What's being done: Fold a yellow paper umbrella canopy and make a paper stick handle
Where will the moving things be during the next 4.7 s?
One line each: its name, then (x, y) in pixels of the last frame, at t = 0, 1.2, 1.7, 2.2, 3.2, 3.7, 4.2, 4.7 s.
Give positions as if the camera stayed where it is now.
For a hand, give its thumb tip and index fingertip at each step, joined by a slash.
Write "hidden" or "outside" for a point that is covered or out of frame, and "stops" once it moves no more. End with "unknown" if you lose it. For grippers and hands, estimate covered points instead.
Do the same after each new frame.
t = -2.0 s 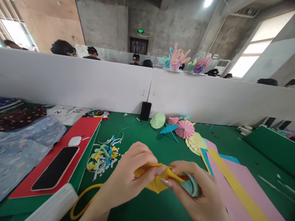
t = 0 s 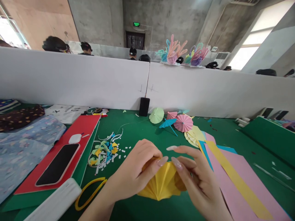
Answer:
yellow pleated paper umbrella canopy: (160, 181) (149, 181) (153, 146) (161, 149) (154, 160) (154, 157) (148, 159) (150, 164)
left hand: (163, 161)/(157, 168) (150, 139)/(148, 152) (162, 150)/(157, 129) (157, 144)/(157, 127) (149, 149)/(157, 139) (148, 148)/(155, 143) (139, 143)/(148, 136) (149, 150)/(149, 147)
right hand: (177, 163)/(173, 153) (159, 151)/(155, 164) (161, 140)/(159, 147) (166, 138)/(162, 143) (157, 152)/(158, 152) (155, 154)/(155, 155) (157, 147)/(157, 153) (158, 148)/(150, 146)

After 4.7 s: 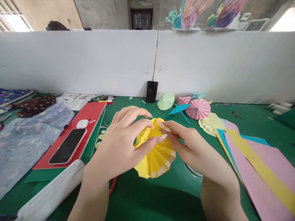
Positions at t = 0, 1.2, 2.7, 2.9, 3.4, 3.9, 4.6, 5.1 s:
yellow pleated paper umbrella canopy: (155, 150) (157, 153) (164, 156) (165, 156) (165, 155) (164, 157) (166, 157) (168, 155)
left hand: (153, 133)/(153, 129) (152, 136)/(155, 134) (154, 141)/(153, 141) (154, 140)/(155, 141) (154, 139)/(155, 140) (153, 138)/(154, 141) (156, 140)/(155, 142) (155, 141)/(159, 139)
right hand: (165, 132)/(155, 130) (169, 140)/(157, 142) (171, 143)/(158, 145) (173, 144)/(160, 147) (172, 146)/(158, 146) (172, 144)/(158, 144) (176, 147)/(159, 145) (179, 148)/(162, 149)

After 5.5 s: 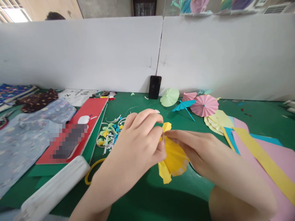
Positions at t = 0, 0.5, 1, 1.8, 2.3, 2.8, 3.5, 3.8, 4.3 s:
yellow pleated paper umbrella canopy: (171, 155) (171, 157) (171, 153) (171, 155) (170, 155) (170, 154) (174, 147) (173, 145) (174, 150)
left hand: (160, 136)/(160, 138) (161, 140)/(159, 139) (159, 137)/(163, 135) (161, 137)/(159, 139) (153, 141)/(158, 139) (158, 136)/(160, 138) (144, 123)/(150, 124) (138, 125)/(133, 135) (168, 133)/(169, 137)
right hand: (184, 146)/(166, 148) (184, 147)/(164, 146) (183, 145)/(166, 146) (186, 147)/(165, 142) (186, 149)/(164, 147) (189, 149)/(167, 146) (190, 140)/(172, 139) (189, 140)/(175, 144) (183, 136)/(173, 144)

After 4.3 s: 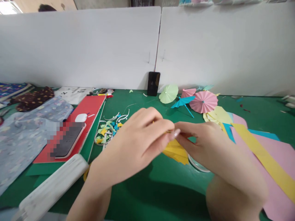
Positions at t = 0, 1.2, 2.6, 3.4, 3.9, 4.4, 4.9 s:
yellow pleated paper umbrella canopy: (172, 147) (167, 151) (169, 140) (167, 147) (167, 148) (168, 140) (165, 140)
left hand: (166, 130)/(167, 134) (155, 138)/(154, 142) (137, 117)/(131, 124) (168, 136)/(162, 139) (171, 140)/(161, 138) (169, 144)/(156, 138) (171, 151)/(156, 143)
right hand: (182, 133)/(171, 141) (177, 139)/(163, 143) (185, 133)/(169, 136) (188, 141)/(168, 143) (174, 150)/(171, 145) (175, 137)/(195, 127) (173, 135)/(188, 124)

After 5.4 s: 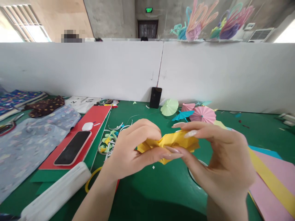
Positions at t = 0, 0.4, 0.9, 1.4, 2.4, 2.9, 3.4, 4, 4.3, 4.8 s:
yellow pleated paper umbrella canopy: (168, 145) (167, 147) (165, 151) (165, 155) (160, 165) (160, 157) (156, 150) (153, 166) (155, 163) (161, 158)
left hand: (171, 153)/(161, 148) (170, 154)/(163, 150) (170, 152)/(163, 151) (170, 151)/(157, 152) (162, 148)/(155, 161) (157, 149)/(151, 160) (154, 138)/(144, 151) (161, 142)/(150, 159) (154, 132)/(145, 158) (164, 157)/(155, 157)
right hand: (174, 145)/(191, 135) (176, 144)/(188, 132) (175, 147)/(181, 145) (179, 146)/(178, 149) (171, 155)/(161, 157) (168, 159)/(159, 158) (169, 166)/(159, 170) (163, 157)/(162, 162) (168, 154)/(166, 160) (173, 151)/(171, 158)

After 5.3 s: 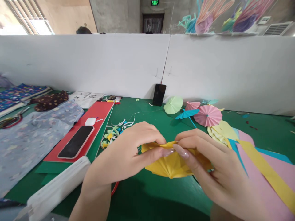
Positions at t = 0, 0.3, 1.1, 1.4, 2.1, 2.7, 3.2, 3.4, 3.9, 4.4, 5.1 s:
yellow pleated paper umbrella canopy: (171, 160) (171, 159) (173, 159) (174, 153) (174, 146) (171, 145) (173, 146) (172, 146) (173, 148) (168, 145) (168, 151)
left hand: (168, 148)/(159, 155) (166, 148)/(161, 153) (163, 147)/(166, 151) (164, 145)/(169, 147) (162, 136)/(167, 138) (167, 134)/(164, 139) (172, 140)/(166, 147) (171, 139)/(167, 144) (172, 140)/(170, 146) (162, 135)/(164, 142) (159, 134)/(160, 144)
right hand: (180, 150)/(176, 156) (181, 147)/(179, 154) (180, 149)/(178, 155) (182, 149)/(180, 153) (178, 139)/(179, 142) (179, 134)/(182, 143) (184, 131)/(178, 141) (186, 132)/(179, 141) (185, 135)/(176, 141) (178, 137)/(181, 125) (175, 136)/(174, 143)

